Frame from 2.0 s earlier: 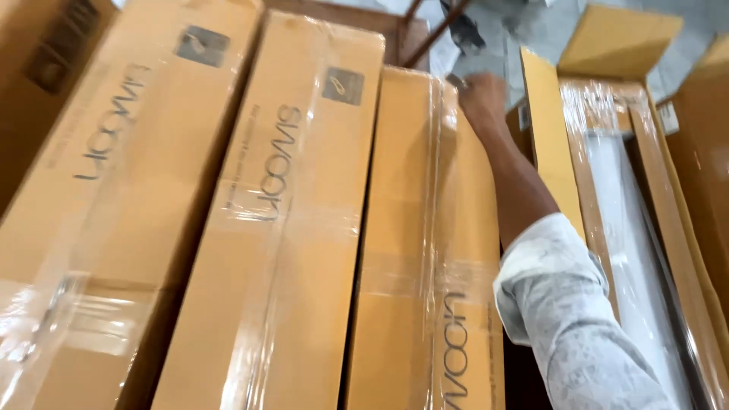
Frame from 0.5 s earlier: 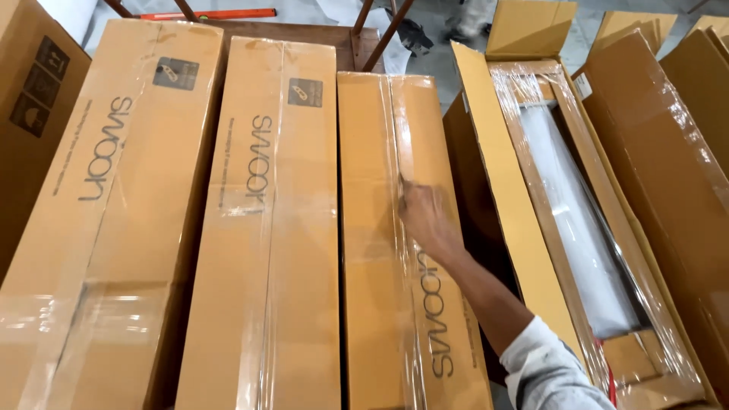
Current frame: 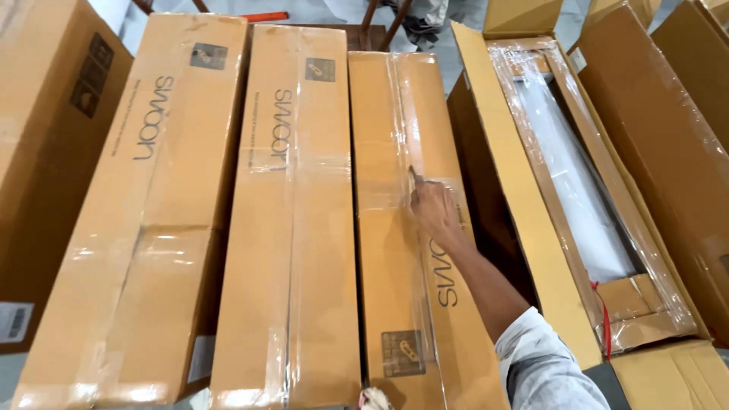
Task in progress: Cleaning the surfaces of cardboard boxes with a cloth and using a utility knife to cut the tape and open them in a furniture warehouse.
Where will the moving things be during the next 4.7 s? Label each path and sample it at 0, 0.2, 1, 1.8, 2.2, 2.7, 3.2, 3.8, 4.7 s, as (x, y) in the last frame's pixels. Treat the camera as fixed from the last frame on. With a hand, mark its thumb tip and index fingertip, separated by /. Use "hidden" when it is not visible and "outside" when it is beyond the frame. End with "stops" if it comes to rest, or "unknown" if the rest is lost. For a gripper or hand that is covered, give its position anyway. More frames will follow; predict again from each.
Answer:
long Swoon cardboard box: (413, 216) (413, 216) (413, 216) (413, 216) (413, 216) (413, 216) (413, 216) (413, 216) (397, 222)
utility knife blade: (412, 177) (417, 193) (445, 377) outside outside outside outside outside outside
right hand: (419, 194)/(417, 177) (425, 213)/(424, 197) (449, 400)/(444, 379) outside outside outside outside outside outside

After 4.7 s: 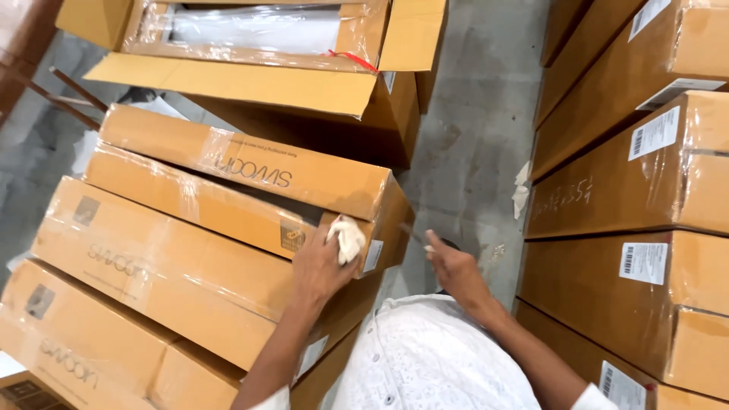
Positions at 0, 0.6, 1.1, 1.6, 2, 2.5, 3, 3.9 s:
utility knife blade: (415, 236) (372, 240) (383, 211) (383, 216) (384, 196) (395, 176) (504, 150) (378, 149)
crumpled white cloth: (346, 239) (340, 247) (340, 245) (344, 245) (342, 245) (341, 248) (367, 219) (344, 200)
left hand: (359, 256)/(346, 226) (354, 265)/(336, 235) (354, 261)/(336, 235) (357, 257)/(340, 231) (356, 259)/(339, 238) (356, 258)/(337, 237) (371, 240)/(356, 221) (359, 184)/(369, 209)
right hand: (433, 256)/(431, 231) (391, 257)/(374, 238) (393, 220)/(384, 202) (390, 226)/(388, 208) (392, 204)/(391, 186) (410, 178)/(405, 162) (517, 157)/(517, 148) (378, 141)/(379, 142)

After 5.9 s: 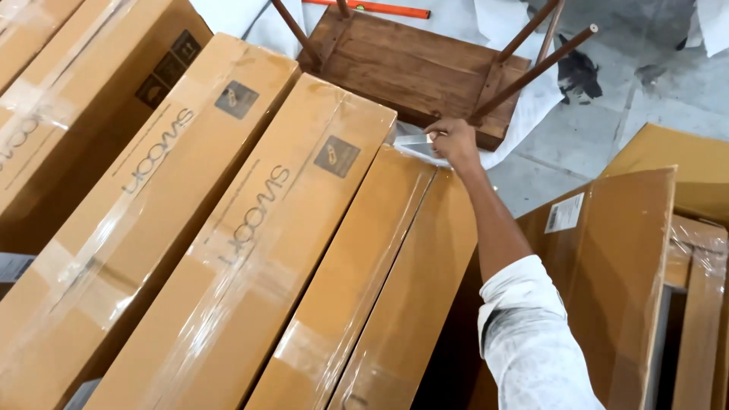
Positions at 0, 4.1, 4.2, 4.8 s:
long Swoon cardboard box: (370, 313) hidden outside (346, 377)
utility knife blade: (415, 140) (539, 378) outside outside
right hand: (434, 135)/(427, 130) (508, 385)/(516, 384) outside outside

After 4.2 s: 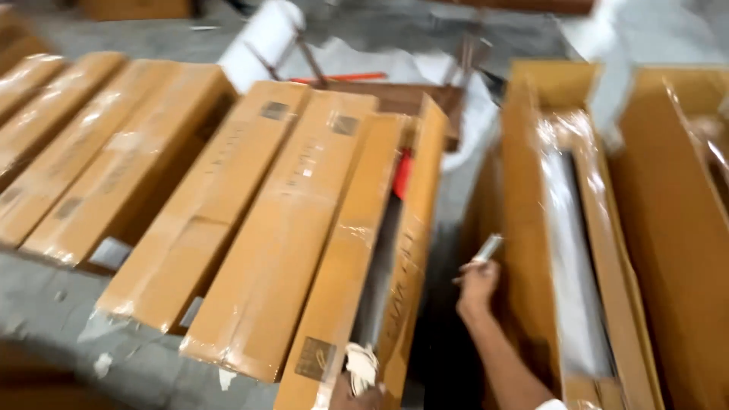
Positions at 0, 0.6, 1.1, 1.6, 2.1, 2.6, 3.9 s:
long Swoon cardboard box: (376, 262) (378, 242) (382, 252) (384, 256) (368, 266) (356, 270) (367, 277)
utility knife blade: (486, 251) (417, 303) (460, 371) outside (439, 408) (414, 392) (439, 397)
crumpled white cloth: (361, 367) (408, 374) (448, 376) (454, 386) (379, 352) (290, 310) (348, 392)
left hand: (375, 390)/(370, 369) (413, 403)/(404, 382) (427, 381)/(431, 373) (428, 384)/(434, 379) (366, 387)/(372, 366) (304, 339)/(296, 328) outside/(341, 381)
right hand: (474, 260)/(475, 259) (412, 330)/(409, 328) (447, 400)/(444, 392) outside outside (408, 408)/(417, 396) (425, 407)/(423, 396)

